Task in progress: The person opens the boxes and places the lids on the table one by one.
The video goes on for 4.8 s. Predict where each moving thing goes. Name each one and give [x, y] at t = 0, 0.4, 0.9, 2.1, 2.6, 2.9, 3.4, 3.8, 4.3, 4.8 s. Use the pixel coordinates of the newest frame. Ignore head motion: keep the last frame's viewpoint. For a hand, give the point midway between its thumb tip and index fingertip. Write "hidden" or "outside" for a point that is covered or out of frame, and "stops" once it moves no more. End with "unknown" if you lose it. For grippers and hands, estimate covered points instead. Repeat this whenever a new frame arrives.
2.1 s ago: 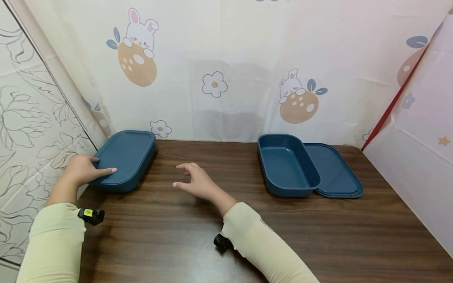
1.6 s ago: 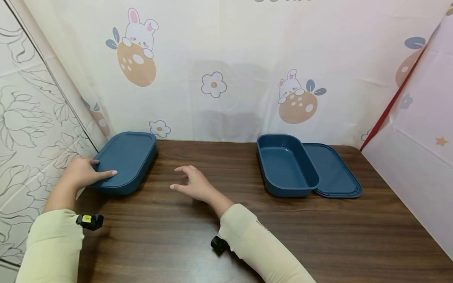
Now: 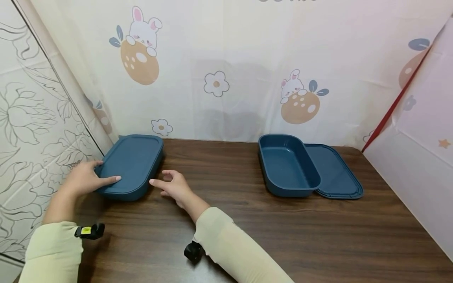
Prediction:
blue plastic box: [133, 175] [131, 177] [130, 177] [139, 176] [145, 177] [154, 177] [160, 174] [167, 173] [176, 174] [188, 175]
blue plastic lid: [131, 164] [130, 165] [129, 165] [138, 165] [144, 164] [153, 165] [158, 162] [165, 162] [175, 162] [187, 164]
left hand: [114, 170] [112, 172] [107, 172] [118, 174] [125, 174] [133, 174] [140, 173] [147, 173] [156, 174] [169, 176]
right hand: [161, 178] [159, 179] [156, 175] [165, 178] [172, 178] [182, 179] [190, 177] [198, 176] [209, 177] [223, 179]

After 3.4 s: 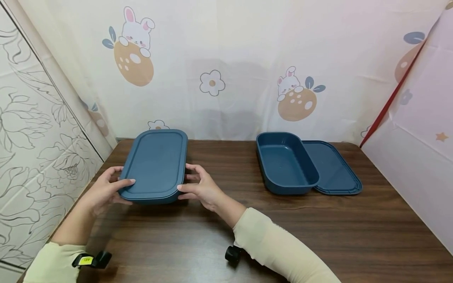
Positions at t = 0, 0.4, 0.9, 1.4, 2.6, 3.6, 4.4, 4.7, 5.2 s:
blue plastic box: [156, 175] [163, 175] [172, 175] [185, 175] [216, 184] [230, 191] stops
blue plastic lid: [155, 164] [162, 163] [171, 163] [184, 164] [216, 175] [230, 183] [232, 187] stops
left hand: [136, 175] [144, 175] [152, 176] [165, 177] [197, 189] [211, 197] [213, 200] [211, 201] [207, 204]
right hand: [187, 177] [195, 176] [206, 177] [220, 178] [254, 190] [267, 200] [268, 201] stops

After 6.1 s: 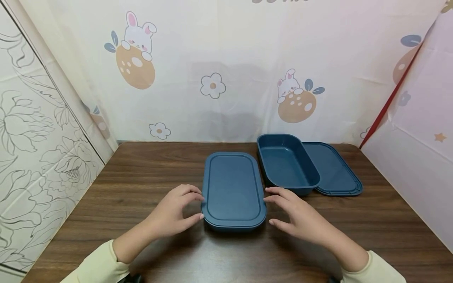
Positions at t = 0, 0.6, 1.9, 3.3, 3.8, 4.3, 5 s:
blue plastic lid: [233, 188] [233, 188] [233, 188] [231, 185] [230, 181] [227, 177] [223, 171]
left hand: [210, 210] [226, 220] [234, 225] [236, 215] [235, 206] [226, 197] [212, 190]
right hand: [274, 212] [262, 221] [259, 225] [270, 216] [273, 207] [277, 201] [274, 203]

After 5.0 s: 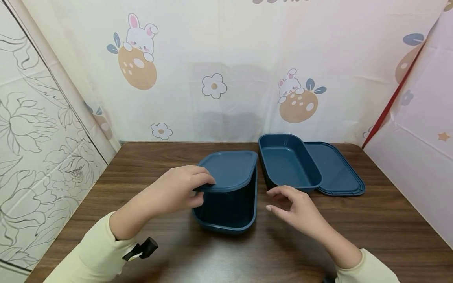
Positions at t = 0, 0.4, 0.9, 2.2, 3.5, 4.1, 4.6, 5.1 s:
blue plastic lid: [224, 171] [220, 168] [216, 167] [207, 161] [184, 151] [175, 156] [170, 158] [164, 157]
left hand: [213, 189] [206, 185] [196, 186] [185, 184] [166, 167] [155, 167] [150, 170] [147, 173]
right hand: [275, 203] [275, 201] [275, 199] [262, 202] [262, 200] [265, 200] [264, 199] [265, 196]

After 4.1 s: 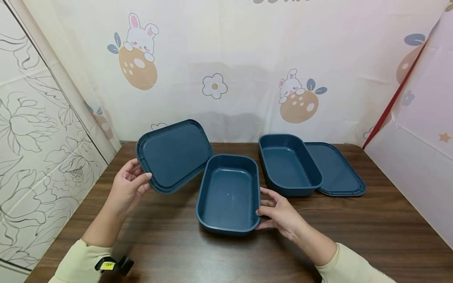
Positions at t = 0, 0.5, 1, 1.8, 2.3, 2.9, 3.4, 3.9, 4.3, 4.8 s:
blue plastic box: [229, 195] [229, 195] [229, 191] [223, 180] [220, 172] [216, 165] [217, 161] stops
blue plastic lid: [175, 156] [170, 158] [164, 157] [163, 158] [162, 158] [162, 156] [163, 157] [164, 158] [164, 159] [169, 163]
left hand: [155, 167] [150, 170] [148, 173] [152, 175] [154, 175] [154, 172] [156, 172] [154, 173] [155, 174] [155, 180]
right hand: [265, 200] [265, 199] [265, 196] [258, 186] [253, 177] [248, 168] [248, 163] stops

